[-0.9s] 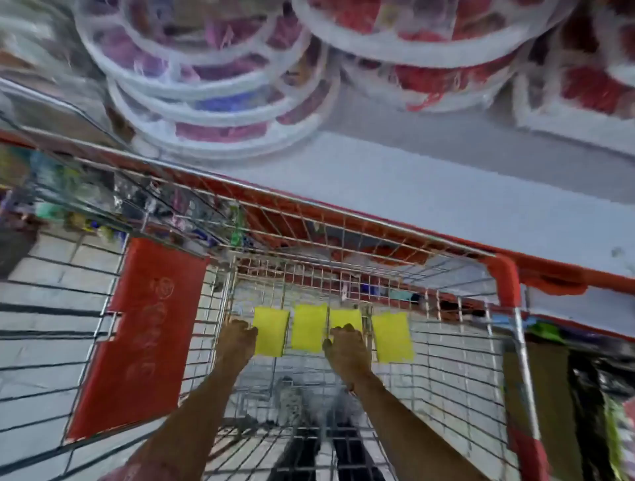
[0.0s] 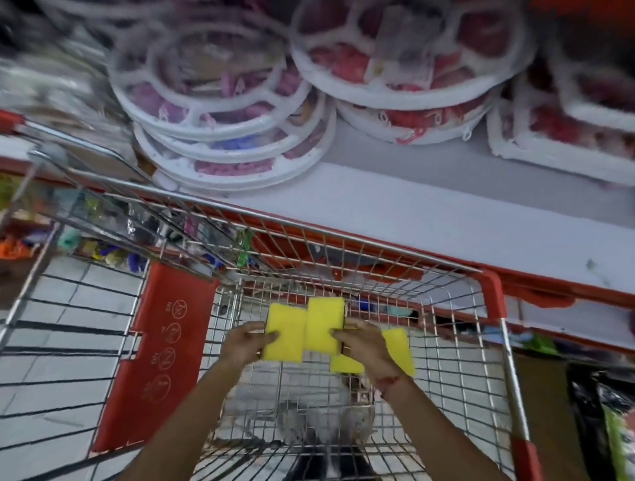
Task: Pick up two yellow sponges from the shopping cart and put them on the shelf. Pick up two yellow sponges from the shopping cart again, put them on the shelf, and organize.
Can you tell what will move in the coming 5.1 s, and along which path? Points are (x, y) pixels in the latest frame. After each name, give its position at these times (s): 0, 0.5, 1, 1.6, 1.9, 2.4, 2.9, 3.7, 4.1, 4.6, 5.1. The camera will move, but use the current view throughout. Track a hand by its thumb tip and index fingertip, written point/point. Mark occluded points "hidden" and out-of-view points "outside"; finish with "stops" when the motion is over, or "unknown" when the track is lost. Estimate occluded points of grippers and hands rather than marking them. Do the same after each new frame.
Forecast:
yellow sponge: (285, 332) (326, 248) outside outside outside outside stops
yellow sponge: (324, 324) (426, 265) outside outside outside stops
yellow sponge: (346, 360) (346, 360) (346, 360) (346, 360) (346, 360) (346, 360) (346, 360) (354, 353) (351, 341) (397, 283) outside
yellow sponge: (398, 351) (398, 351) (398, 351) (398, 351) (398, 351) (398, 351) (398, 351) (387, 354) (391, 345) (472, 295) outside
left hand: (278, 337)/(269, 328) (312, 246)/(305, 246) outside outside outside outside (394, 270)/(393, 270) (357, 350)/(336, 349) (350, 341)/(340, 333) (397, 280)/(382, 270) outside/(612, 43)
right hand: (331, 334)/(340, 323) (446, 275)/(432, 266) outside outside outside outside (448, 277)/(439, 277) (392, 355)/(404, 351) (394, 345)/(402, 339) (486, 292)/(471, 283) outside

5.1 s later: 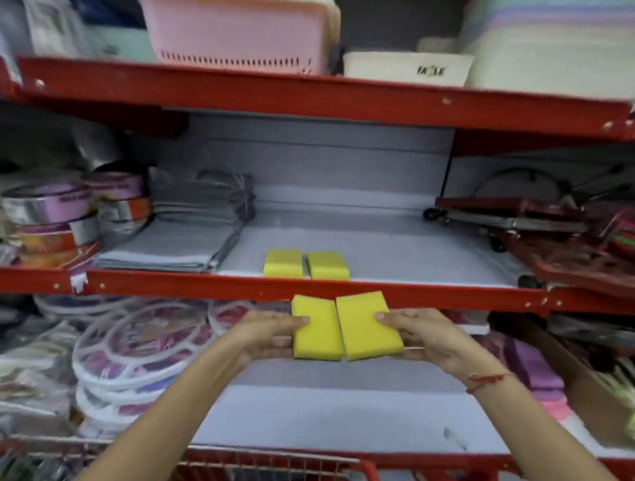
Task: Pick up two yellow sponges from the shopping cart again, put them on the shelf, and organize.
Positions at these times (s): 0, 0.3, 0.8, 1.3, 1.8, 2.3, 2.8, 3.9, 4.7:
yellow sponge: (284, 264) (284, 264) (284, 264) (293, 263) (303, 263) (302, 264) (304, 266) (304, 266) hidden
yellow sponge: (327, 266) (327, 266) (327, 266) (327, 266) (333, 265) (330, 266) (347, 267) stops
yellow sponge: (317, 327) (361, 258) (385, 264) (386, 267) (386, 267) (386, 267) (382, 269) stops
yellow sponge: (368, 324) (409, 259) (424, 268) stops
left hand: (309, 322)/(303, 324) (355, 253)/(340, 245) (381, 253)/(362, 242) (312, 245)/(298, 221) (311, 262)/(304, 253) (319, 267)/(313, 255) (336, 262)/(327, 246) (337, 266)/(332, 253) (333, 249)/(324, 230)
right hand: (376, 319)/(372, 323) (414, 254)/(413, 259) (431, 265)/(440, 271) (325, 251)/(333, 230) (331, 266)/(333, 264) (333, 270)/(336, 260) (374, 254)/(376, 258) (420, 265)/(423, 279) (370, 249)/(371, 239)

